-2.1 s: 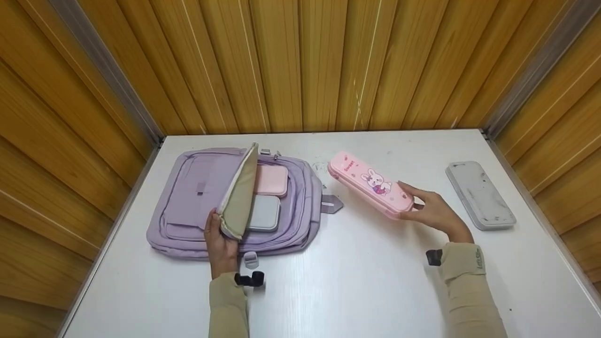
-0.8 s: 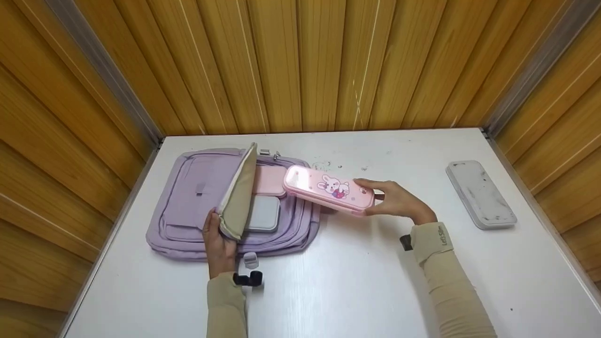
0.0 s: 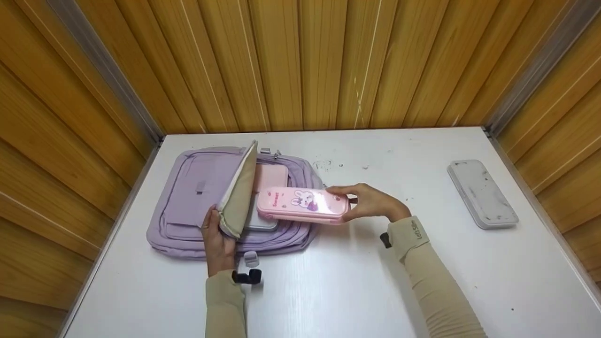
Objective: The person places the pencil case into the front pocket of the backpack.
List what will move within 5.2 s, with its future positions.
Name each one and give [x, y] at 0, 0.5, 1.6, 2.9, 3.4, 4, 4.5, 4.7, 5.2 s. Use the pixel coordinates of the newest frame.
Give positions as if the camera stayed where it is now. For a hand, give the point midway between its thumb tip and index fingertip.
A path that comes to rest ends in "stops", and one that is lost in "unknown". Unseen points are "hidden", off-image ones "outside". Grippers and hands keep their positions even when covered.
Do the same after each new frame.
pink bunny pencil case: [302, 205] [293, 210] [283, 214] [270, 213] [264, 213] stops
right hand: [339, 209] [331, 214] [320, 217] [304, 217] [293, 218] [290, 217] [292, 218] [292, 218] [283, 218]

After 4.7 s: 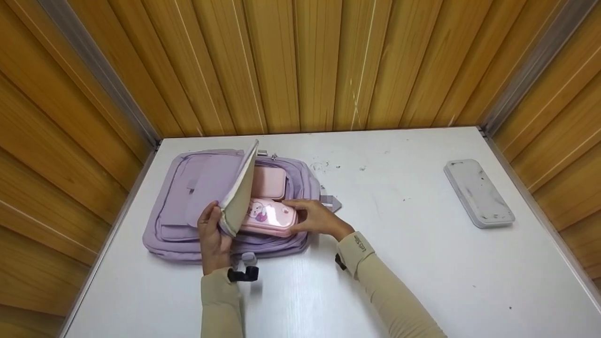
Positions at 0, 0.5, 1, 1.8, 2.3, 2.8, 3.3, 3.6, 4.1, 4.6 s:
right hand: [290, 220] [281, 220] [277, 220] [266, 218] [263, 218] [265, 217] [282, 208] [306, 197] [352, 184] [391, 180]

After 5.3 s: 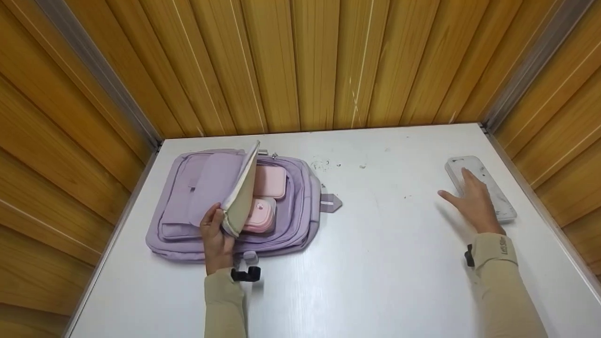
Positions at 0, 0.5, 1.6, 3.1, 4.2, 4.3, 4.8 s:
scuffed grey pencil case: [481, 189] [478, 188] [467, 189] [424, 197] [399, 189] [397, 189] [381, 182]
right hand: [457, 182] [486, 195] [486, 208] [450, 213] unknown

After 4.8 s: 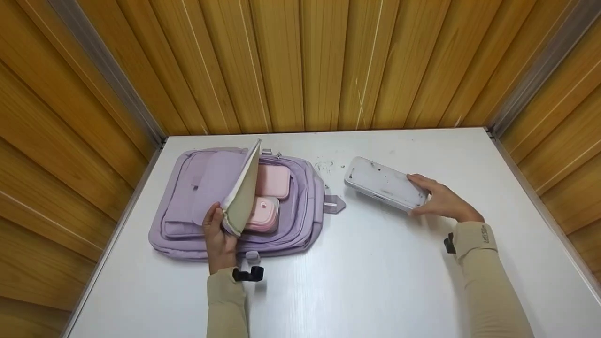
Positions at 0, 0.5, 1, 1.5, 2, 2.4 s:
scuffed grey pencil case: [386, 185] [368, 179] [349, 174] [332, 171] [319, 173] [308, 175]
right hand: [414, 197] [396, 191] [378, 185] [363, 181] [349, 180] [337, 182]

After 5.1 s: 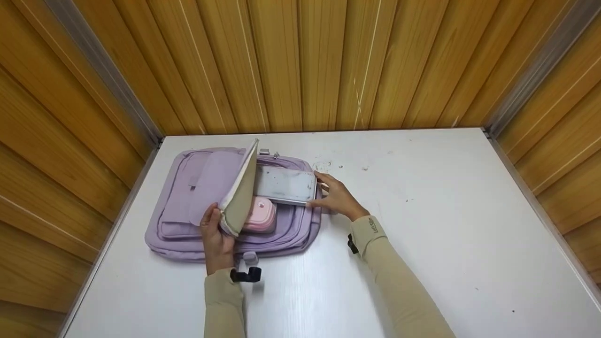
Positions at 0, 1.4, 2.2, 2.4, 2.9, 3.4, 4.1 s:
scuffed grey pencil case: [280, 185] [273, 183] [273, 183] [272, 183] [270, 183] stops
right hand: [315, 191] [304, 190] [304, 188] [303, 188] [299, 188] [293, 187] [287, 185]

